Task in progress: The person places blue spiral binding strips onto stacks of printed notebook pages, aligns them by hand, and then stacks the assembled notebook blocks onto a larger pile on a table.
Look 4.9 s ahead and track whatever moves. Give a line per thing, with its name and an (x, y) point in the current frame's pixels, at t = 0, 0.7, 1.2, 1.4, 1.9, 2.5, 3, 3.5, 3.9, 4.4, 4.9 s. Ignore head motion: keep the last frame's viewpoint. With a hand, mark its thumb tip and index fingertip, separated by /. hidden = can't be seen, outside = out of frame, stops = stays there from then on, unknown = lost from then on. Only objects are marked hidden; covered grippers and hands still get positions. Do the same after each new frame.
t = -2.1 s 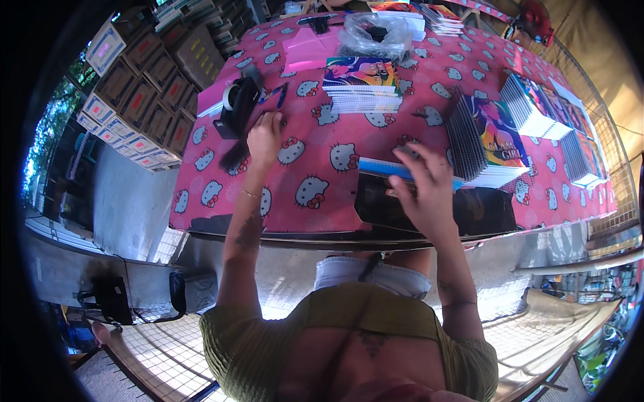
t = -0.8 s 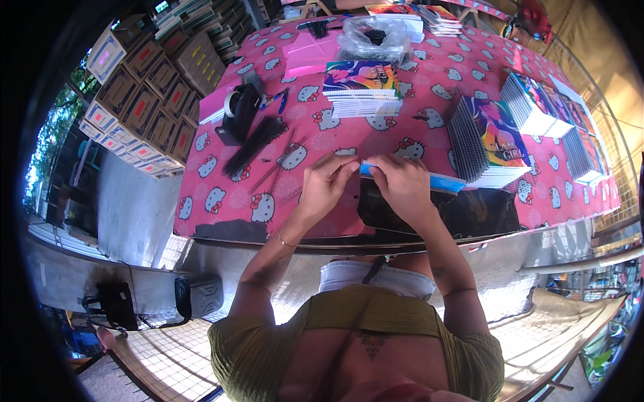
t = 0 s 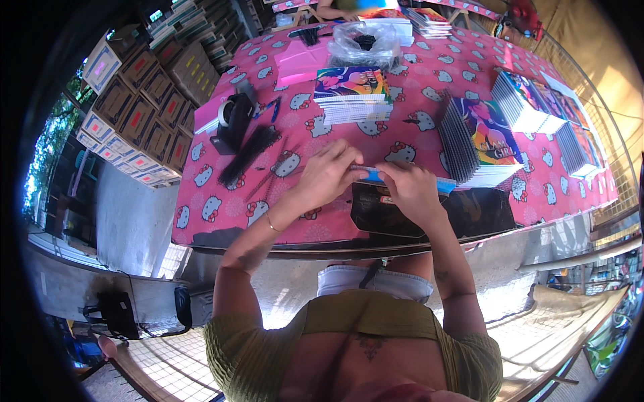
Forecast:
colorful notebook with blue back: (402, 179) (397, 177) (403, 178) (406, 183) (403, 182) (383, 177) (374, 172) (364, 170) (367, 170) (378, 174) (500, 87)
black spiral coil: (307, 169) (333, 169) (344, 163) (347, 167) (351, 159) (357, 161) (363, 159) (362, 161) (367, 163) (373, 166) (450, 63)
black zip pouch: (392, 210) (396, 211) (395, 214) (397, 215) (390, 214) (381, 209) (377, 208) (383, 206) stops
left hand: (364, 174)/(358, 151) (376, 205)/(368, 166) (392, 205)/(389, 161) (399, 195)/(399, 159) (406, 200)/(400, 156) (409, 219)/(412, 182) (419, 214)/(420, 169) (417, 191)/(416, 174) (411, 183)/(410, 176) (401, 184)/(411, 171) (450, 75)/(446, 57)
right hand: (383, 176)/(381, 169) (405, 183)/(399, 172) (415, 185)/(415, 162) (426, 194)/(431, 175) (415, 188)/(417, 181) (412, 192)/(410, 182) (408, 192)/(407, 182) (421, 189)/(421, 179) (428, 187)/(427, 182) (420, 189)/(424, 176) (492, 174)/(517, 155)

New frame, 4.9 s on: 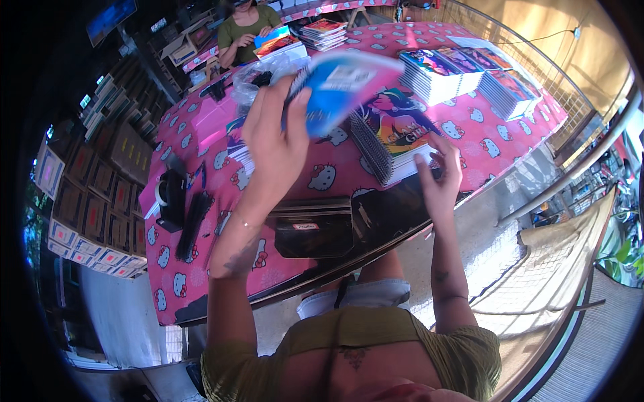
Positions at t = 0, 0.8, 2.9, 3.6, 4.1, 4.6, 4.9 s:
colorful notebook with blue back: (340, 88) (398, 115) (396, 120) stops
colorful notebook with blue back: (236, 132) (236, 132) (331, 200) stops
black spiral coil: (295, 88) (372, 132) stops
black spiral coil: hidden hidden (211, 242) (229, 227) (231, 221) (242, 220) (244, 218)
black zip pouch: (312, 229) (312, 229) (333, 229) (323, 233) stops
left hand: (311, 95)/(301, 79) (377, 92)/(369, 75) (219, 211)/(212, 212) (269, 217)/(265, 207) (276, 211)/(272, 200) (286, 204)/(279, 196) (297, 210)/(279, 188)
right hand: (406, 163)/(425, 133) (384, 160)/(394, 133) (354, 204)/(358, 190) (284, 208)/(285, 203) (297, 207)/(288, 196) (307, 203)/(302, 197) (307, 203)/(301, 197)

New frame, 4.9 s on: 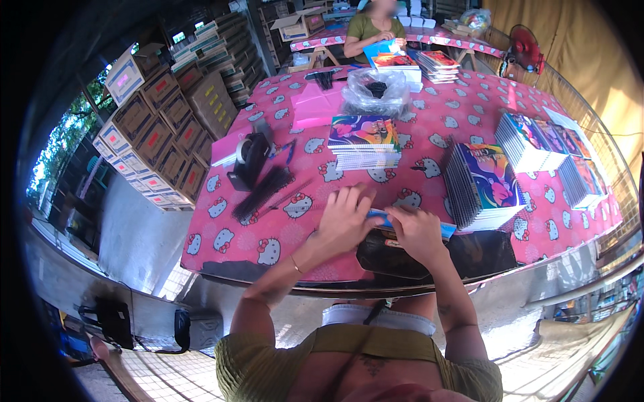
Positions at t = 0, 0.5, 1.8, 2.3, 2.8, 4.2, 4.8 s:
colorful notebook with blue back: (404, 223) (395, 221) (403, 227) (390, 223) (385, 221) (499, 164) (492, 174)
black spiral coil: (327, 208) (334, 208) (358, 214) (367, 207) (377, 209) (475, 161) (472, 174)
left hand: (380, 222)/(371, 196) (388, 232)/(370, 192) (412, 236)/(406, 195) (415, 235)/(411, 192) (419, 252)/(421, 210) (470, 175)/(485, 176) (368, 149)/(372, 137)
right hand: (393, 219)/(389, 211) (409, 226)/(403, 212) (421, 234)/(422, 226) (416, 237)/(413, 229) (414, 237)/(412, 228) (516, 207)/(522, 194) (545, 238)/(550, 231)

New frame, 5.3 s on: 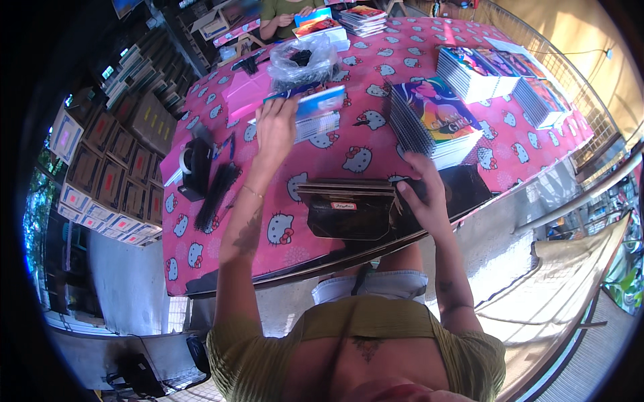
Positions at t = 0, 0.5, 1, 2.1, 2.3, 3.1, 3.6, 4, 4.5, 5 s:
colorful notebook with blue back: (305, 104) (382, 172) (345, 187) (356, 187) (356, 185) (358, 183) (359, 188) (359, 187) (359, 190) (351, 190)
black spiral coil: hidden hidden hidden (267, 197) (267, 197) (285, 187) (298, 186) (300, 181) (301, 185) (306, 185)
black zip pouch: (348, 211) (348, 211) (348, 216) (363, 218) (363, 218) (363, 218) (363, 218) (363, 218) (361, 223) (356, 224)
left hand: (295, 114)/(298, 102) (364, 164)/(374, 147) (298, 193)/(298, 180) (310, 190)/(305, 178) (315, 190)/(311, 176) (345, 210)/(314, 175) (348, 209)/(328, 172) (361, 203)/(342, 163) (363, 207)/(350, 177) (365, 210)/(347, 170)
right hand: (400, 182)/(411, 154) (394, 193)/(395, 179) (375, 194)/(383, 171) (323, 188)/(324, 184) (326, 191)/(323, 182) (343, 185)/(339, 179) (363, 190)/(357, 180) (365, 192)/(358, 170) (378, 193)/(378, 184) (367, 197)/(368, 187)

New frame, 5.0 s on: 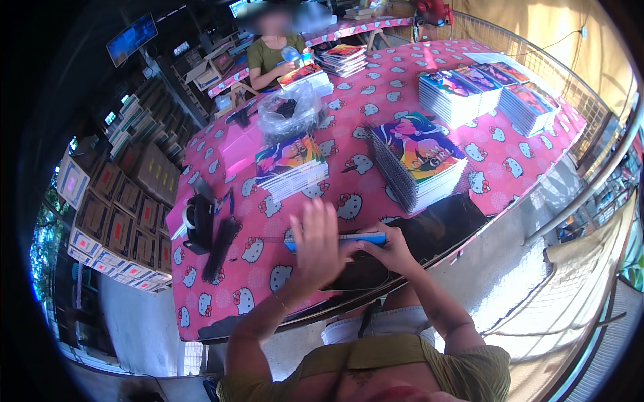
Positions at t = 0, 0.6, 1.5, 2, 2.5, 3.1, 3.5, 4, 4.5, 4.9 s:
colorful notebook with blue back: (340, 240) (326, 241) (318, 242) (316, 241) (317, 241) (328, 238) (342, 165) (420, 130) (417, 142) (417, 142)
black spiral coil: (300, 237) (305, 235) (313, 236) (313, 235) (314, 235) (325, 232) (279, 147) (393, 158) stops
left hand: (359, 256)/(337, 220) (366, 255)/(347, 219) (357, 241)/(356, 231) (356, 241)/(353, 232) (354, 245)/(351, 234) (343, 245)/(344, 230) (305, 166)/(305, 157) (407, 111)/(405, 92) (303, 164)/(301, 151) (281, 178)/(285, 166)
right hand: (360, 243)/(360, 233) (358, 248)/(351, 237) (366, 242)/(364, 231) (365, 240)/(364, 230) (362, 241)/(371, 235) (380, 237)/(383, 229) (432, 210)/(449, 177) (480, 149)/(488, 137) (404, 180)/(406, 165) (398, 190)/(398, 172)

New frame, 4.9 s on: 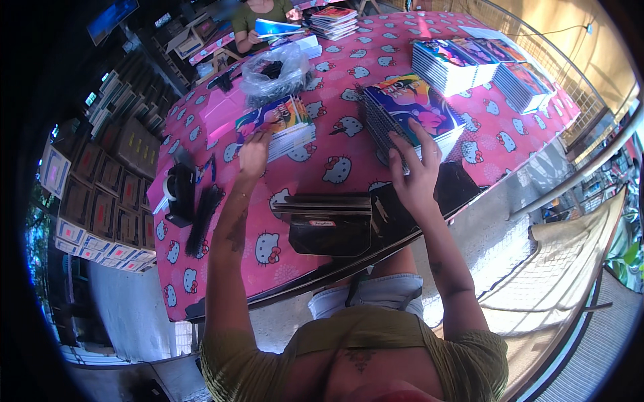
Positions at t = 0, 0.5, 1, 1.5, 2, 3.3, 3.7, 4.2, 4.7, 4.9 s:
colorful notebook with blue back: (272, 119) (345, 179) (356, 216) (327, 232) (312, 238) (293, 222) (298, 214) stops
black spiral coil: hidden hidden hidden hidden hidden (234, 225) (233, 224) (234, 226) (248, 215) (263, 209)
left hand: (266, 140)/(271, 127) (309, 157)/(317, 146) (311, 181)/(314, 168) (256, 189)/(250, 178) (246, 178)/(242, 170) (263, 219)/(260, 209) (257, 212)/(256, 215) (268, 215)/(263, 206) (290, 214)/(275, 184) (310, 232)/(275, 200)
right hand: (394, 153)/(396, 134) (355, 202)/(356, 184) (350, 205)/(357, 181) (339, 194)/(352, 174) (342, 189)/(352, 164) (281, 209)/(280, 201) (280, 210)/(279, 203) (282, 214)/(280, 206) (305, 206)/(298, 197) (306, 206)/(300, 198)

